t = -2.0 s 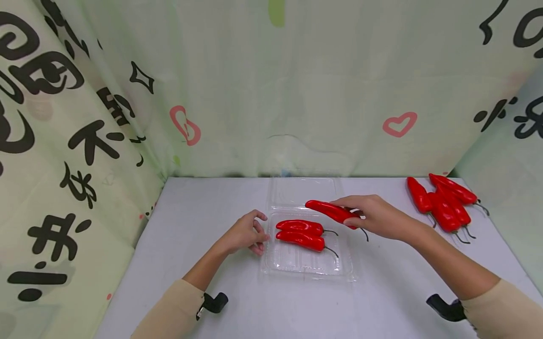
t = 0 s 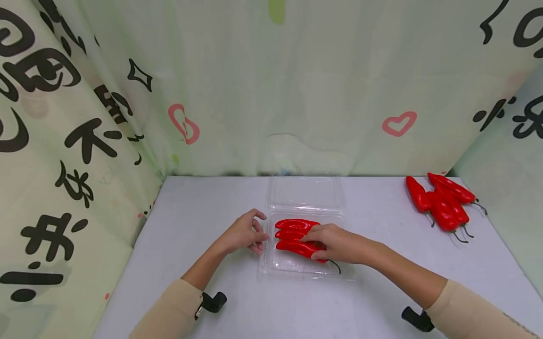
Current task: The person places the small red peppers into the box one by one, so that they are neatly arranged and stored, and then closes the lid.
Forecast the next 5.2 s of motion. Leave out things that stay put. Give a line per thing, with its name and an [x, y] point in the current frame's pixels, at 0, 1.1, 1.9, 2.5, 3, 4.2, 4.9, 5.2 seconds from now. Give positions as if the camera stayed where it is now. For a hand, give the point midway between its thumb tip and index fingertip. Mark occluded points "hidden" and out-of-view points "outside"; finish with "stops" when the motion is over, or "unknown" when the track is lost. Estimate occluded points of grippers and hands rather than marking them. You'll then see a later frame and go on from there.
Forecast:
right hand: [313, 250] [314, 252] [316, 253] [316, 252] [323, 248] [371, 222] [404, 200] [412, 197]

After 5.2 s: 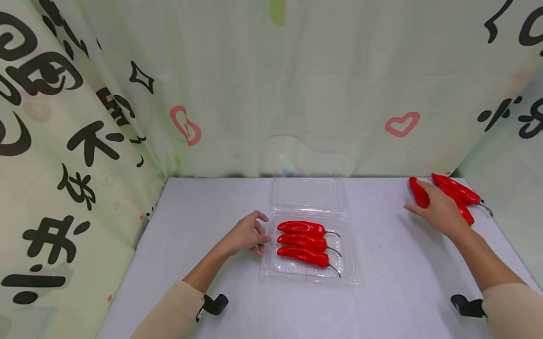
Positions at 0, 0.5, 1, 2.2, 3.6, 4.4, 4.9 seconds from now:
red chili pepper: [420, 194] [421, 193] [420, 194] [415, 197] [410, 200] [385, 201] [362, 208]
right hand: [416, 198] [418, 192] [419, 195] [418, 200] [415, 202] [390, 203] [369, 209]

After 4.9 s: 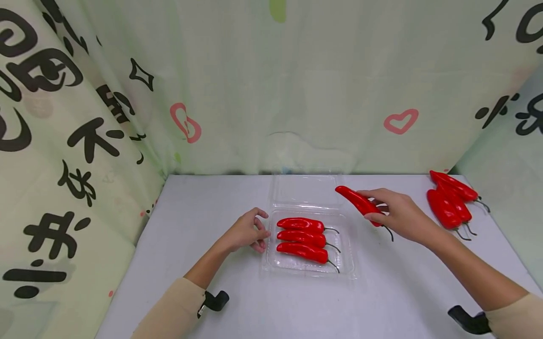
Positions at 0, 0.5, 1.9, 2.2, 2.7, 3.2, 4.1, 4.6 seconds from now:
red chili pepper: [361, 203] [342, 213] [305, 249] [303, 255] [301, 261] stops
right hand: [368, 206] [351, 214] [315, 250] [314, 253] [311, 258] [312, 261] stops

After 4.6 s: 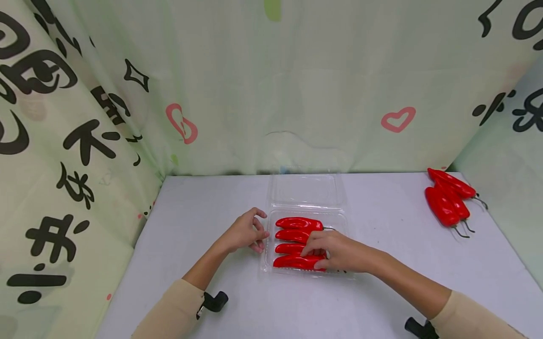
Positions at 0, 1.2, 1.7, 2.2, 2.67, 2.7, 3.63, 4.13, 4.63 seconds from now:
right hand: [314, 262] [348, 227] [389, 207] [418, 203] [438, 205] [438, 205] [437, 209] stops

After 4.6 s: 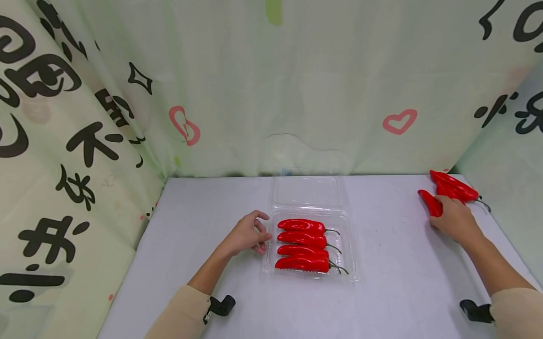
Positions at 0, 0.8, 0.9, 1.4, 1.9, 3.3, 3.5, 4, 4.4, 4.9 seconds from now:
red chili pepper: [434, 205] [430, 204] [429, 204] [425, 203] [413, 204] [352, 200] [342, 203] [323, 209] [313, 213] [307, 218]
right hand: [438, 213] [437, 210] [436, 210] [433, 209] [419, 208] [360, 202] [352, 204] [333, 209] [324, 213] [318, 216]

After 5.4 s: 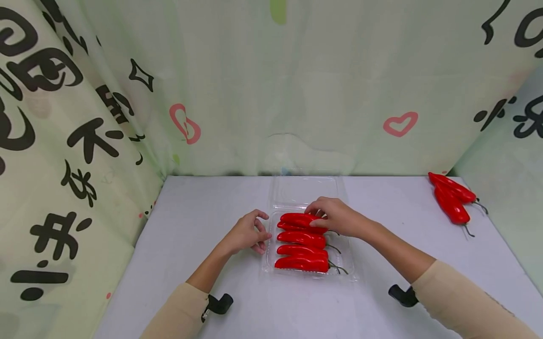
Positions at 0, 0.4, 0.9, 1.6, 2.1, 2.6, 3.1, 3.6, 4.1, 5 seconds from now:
right hand: [315, 219] [314, 221] [315, 220] [314, 219] [314, 220] [323, 217] [349, 209] [379, 205] [412, 199] [456, 200]

